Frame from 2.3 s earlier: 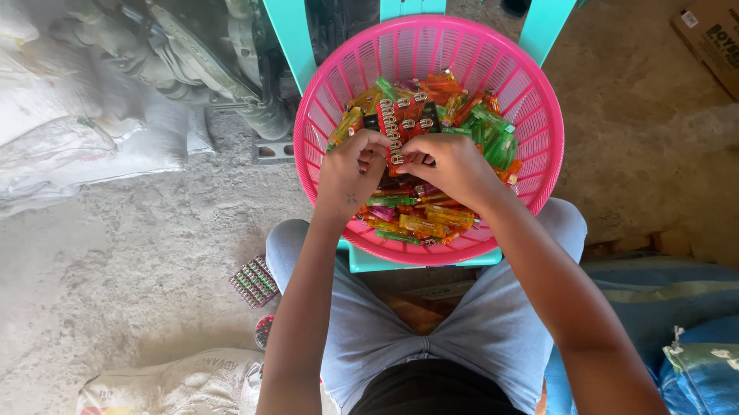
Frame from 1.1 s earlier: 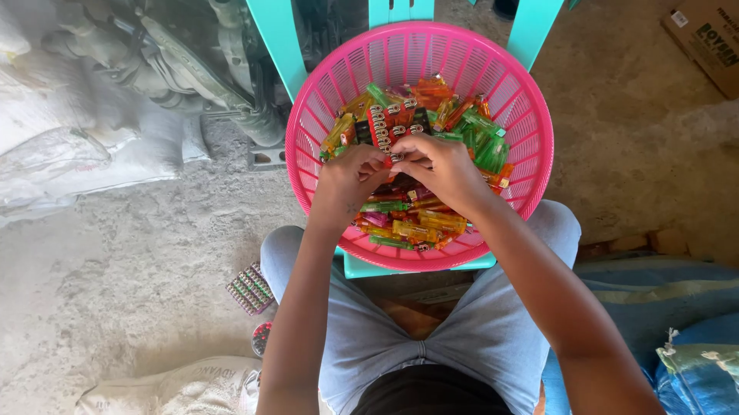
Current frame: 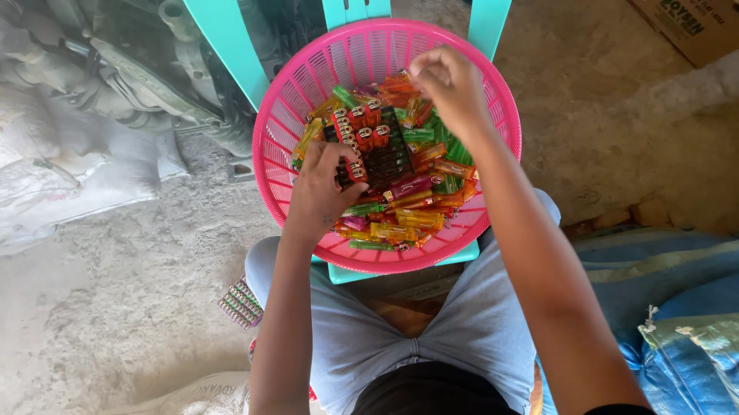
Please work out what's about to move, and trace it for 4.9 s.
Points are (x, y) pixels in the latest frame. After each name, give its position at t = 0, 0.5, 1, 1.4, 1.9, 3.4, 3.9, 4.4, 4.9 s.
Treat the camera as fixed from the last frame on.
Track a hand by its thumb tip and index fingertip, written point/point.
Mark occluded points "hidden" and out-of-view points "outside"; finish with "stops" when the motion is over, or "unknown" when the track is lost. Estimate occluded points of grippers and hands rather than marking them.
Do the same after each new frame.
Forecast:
orange lighter: hidden hidden (390, 111) (372, 152) (370, 166) (373, 174) stops
left hand: (363, 187)/(349, 157) (366, 170)/(353, 158) (374, 147)/(358, 114) (363, 155)/(358, 136) (359, 167)/(364, 146) (370, 178)/(368, 161) (371, 182)/(370, 161) (369, 178)/(368, 159) (371, 179)/(368, 170)
right hand: (411, 69)/(410, 65) (421, 88)/(416, 87) (390, 137)/(394, 121) (374, 171)/(375, 155) (376, 176)/(380, 164) (376, 186)/(381, 168) (375, 185)/(379, 168) stops

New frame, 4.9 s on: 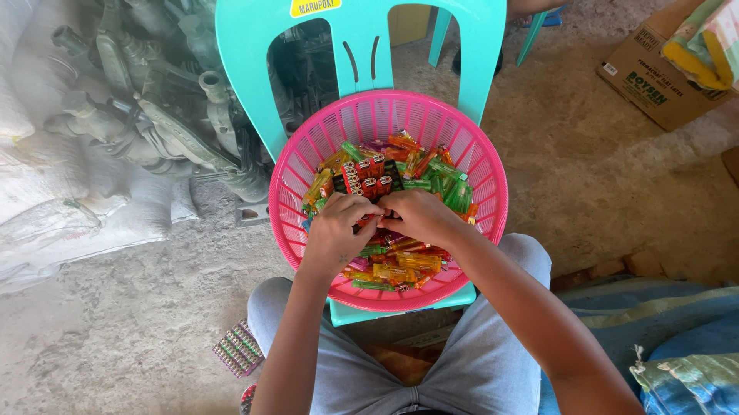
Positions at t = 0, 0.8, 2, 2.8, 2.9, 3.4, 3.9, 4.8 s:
right hand: (383, 226)/(382, 214) (381, 227)/(382, 215) (383, 231)/(382, 215) (387, 230)/(383, 212) (387, 230)/(384, 213) (388, 228)/(384, 212) (387, 230)/(384, 214) (397, 216)/(393, 200)

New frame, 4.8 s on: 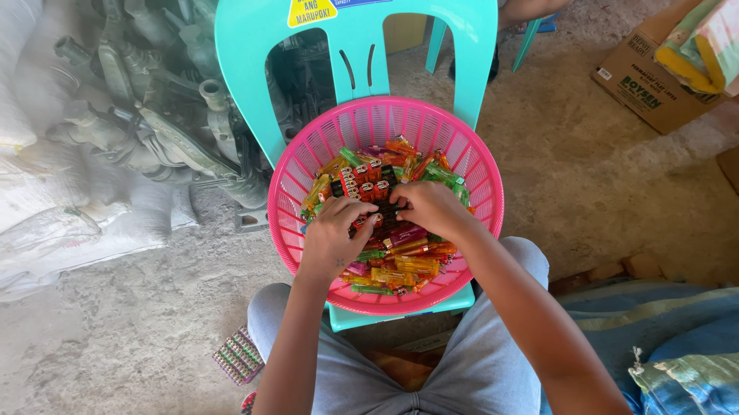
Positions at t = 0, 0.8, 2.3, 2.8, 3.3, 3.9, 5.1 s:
orange lighter: (420, 168) (418, 152) (398, 185) (389, 197) (389, 203) (392, 195) (399, 213)
left hand: (373, 220)/(372, 208) (372, 177)/(373, 171) (385, 172)/(380, 155) (389, 173)/(397, 164) (395, 190)/(396, 165) (385, 182)/(379, 165) (392, 215)/(398, 198)
right hand: (397, 219)/(393, 203) (425, 149)/(416, 141) (413, 199)/(414, 180) unknown

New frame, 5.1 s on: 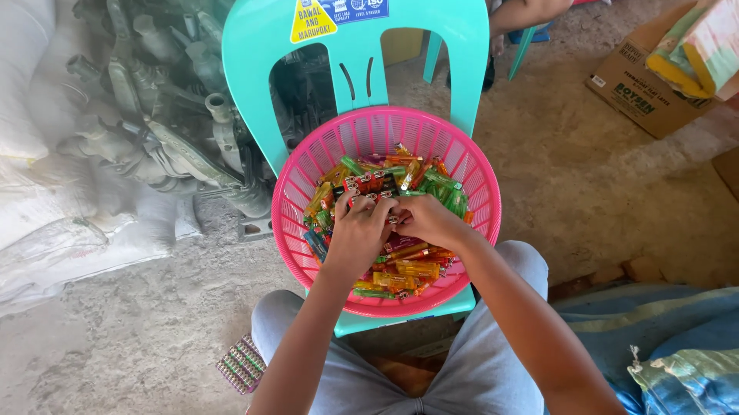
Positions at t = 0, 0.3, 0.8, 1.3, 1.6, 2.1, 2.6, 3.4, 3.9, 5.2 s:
green lighter: hidden hidden hidden hidden hidden hidden hidden (389, 185) (412, 141) (399, 162)
left hand: (388, 223)/(393, 207) (396, 217)/(385, 184) (384, 212)/(370, 181) (384, 225)/(370, 197) (382, 209)/(369, 178) (348, 171)/(355, 155) (335, 189)/(343, 194) (347, 198)/(350, 183) (362, 155)/(358, 137) (391, 163)/(396, 142)
right hand: (397, 230)/(393, 214) (409, 218)/(404, 207) (407, 219)/(404, 212) (461, 106)/(538, 28) (422, 149)/(422, 132) (448, 168)/(437, 158) (442, 191)/(443, 180) (391, 193)/(381, 185) (412, 146)/(413, 126) (393, 160)/(403, 144)

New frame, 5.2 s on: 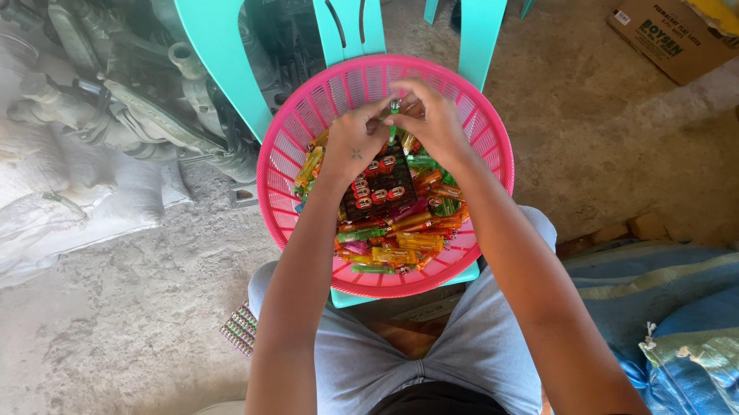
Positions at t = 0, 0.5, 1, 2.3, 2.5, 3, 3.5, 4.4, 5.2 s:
left hand: (384, 122)/(390, 95) (389, 119)/(385, 86) (377, 113)/(372, 97) (402, 184)/(332, 163) (447, 179)/(426, 143) (263, 170)/(264, 181) (307, 153)/(317, 152) (389, 118)/(390, 87) (396, 117)/(398, 99)
right hand: (387, 118)/(399, 96) (392, 107)/(401, 79) (394, 116)/(392, 100) (395, 132)/(392, 113) (395, 136)/(391, 116) (390, 134)/(394, 118) (392, 134)/(396, 120) (395, 127)/(394, 104) (402, 127)/(399, 112)

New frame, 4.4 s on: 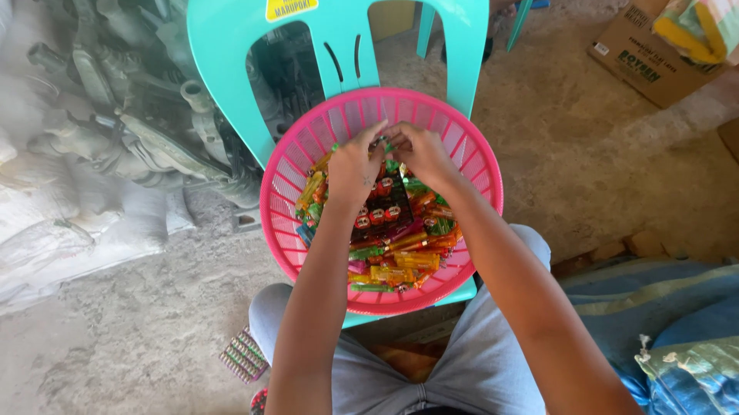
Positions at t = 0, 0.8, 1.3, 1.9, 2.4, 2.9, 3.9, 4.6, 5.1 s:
green lighter: hidden hidden hidden (399, 122) (369, 116) (356, 133) (373, 157) stops
left hand: (384, 147)/(384, 119) (390, 146)/(392, 130) (391, 147)/(391, 140) (371, 129)/(366, 108) (358, 121)/(349, 95) (357, 127)/(345, 115) (371, 155)/(371, 147) (364, 133)/(361, 130) (355, 127)/(357, 114)
right hand: (390, 155)/(388, 135) (396, 155)/(393, 142) (406, 163)/(403, 151) (408, 133)/(408, 120) (382, 128)/(377, 115) (376, 115)/(367, 108) (380, 154)/(373, 144) (420, 167)/(421, 162) (388, 126)/(398, 118)

